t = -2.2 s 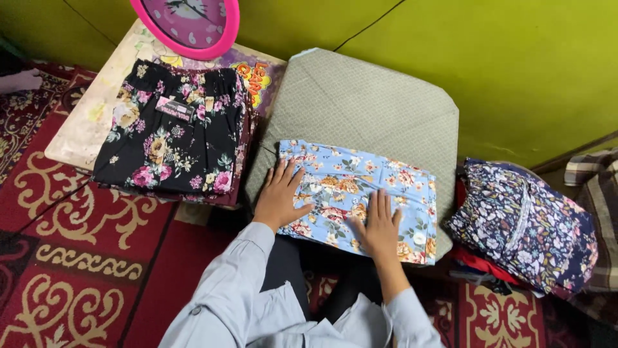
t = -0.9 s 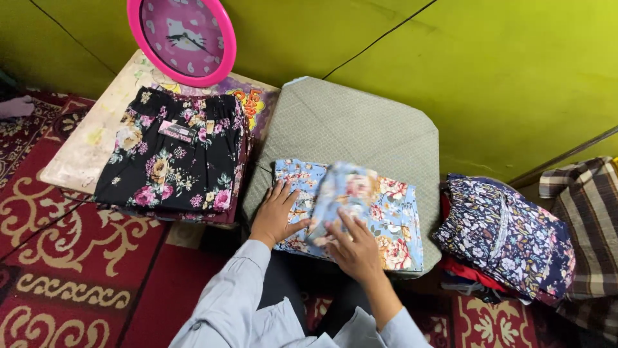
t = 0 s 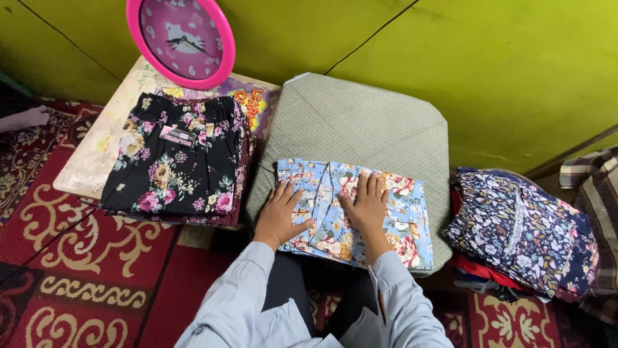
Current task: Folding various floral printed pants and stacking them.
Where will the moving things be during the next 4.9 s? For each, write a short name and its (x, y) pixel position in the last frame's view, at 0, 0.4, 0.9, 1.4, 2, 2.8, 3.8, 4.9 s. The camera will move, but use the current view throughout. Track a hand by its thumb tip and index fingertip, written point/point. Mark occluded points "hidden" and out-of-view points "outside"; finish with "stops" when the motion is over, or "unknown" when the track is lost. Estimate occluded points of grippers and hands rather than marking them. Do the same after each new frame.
light blue floral pants: (351, 213) (352, 215) (350, 215) (327, 211) (323, 212) (324, 209) (335, 210) (377, 137)
left hand: (314, 223)/(301, 191) (313, 225)/(299, 191) (313, 225)/(300, 193) (309, 224)/(299, 193) (310, 235)/(298, 193) (310, 232)/(299, 191) (358, 164)/(364, 162) (330, 89)/(332, 85)
right hand: (338, 194)/(362, 175) (310, 218)/(324, 192) (404, 241)/(436, 235) (352, 229)/(354, 206) (334, 213)/(354, 192) (332, 250)/(344, 226) (361, 254)/(367, 236) (445, 173)/(444, 174)

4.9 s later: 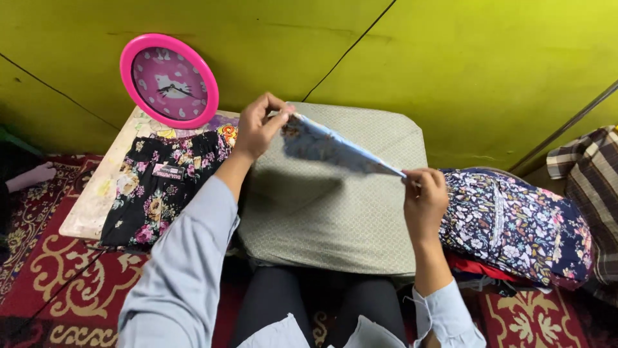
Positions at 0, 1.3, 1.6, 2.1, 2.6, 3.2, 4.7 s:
light blue floral pants: (338, 151) (330, 222) (334, 223) (331, 223) (332, 223) (332, 220) (326, 221)
left hand: (288, 116)/(289, 112) (325, 241)/(311, 211) (324, 237)/(309, 205) (331, 253)/(326, 219) (330, 249)/(323, 216) (334, 259)/(333, 222) (333, 249)/(321, 219)
right hand: (407, 175)/(405, 176) (331, 237)/(345, 216) (356, 193)/(365, 189) (344, 195)/(356, 180) (346, 226)/(342, 220) (340, 228)/(353, 208) (333, 250)/(348, 226)

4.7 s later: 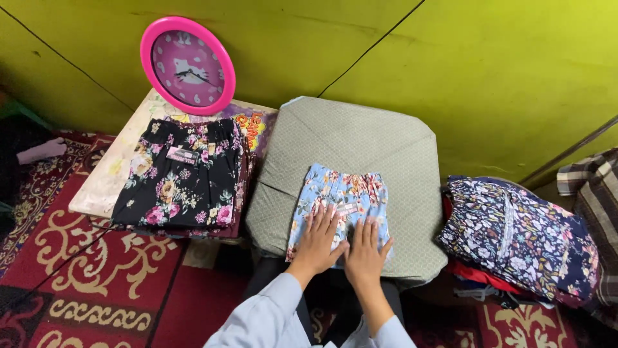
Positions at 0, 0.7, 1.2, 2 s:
left hand: (346, 243)/(335, 212) (353, 209)/(341, 181) (323, 215)/(293, 190) (318, 204)/(309, 198)
right hand: (345, 244)/(362, 221) (346, 198)/(357, 181) (368, 222)/(382, 206) (381, 229)/(376, 208)

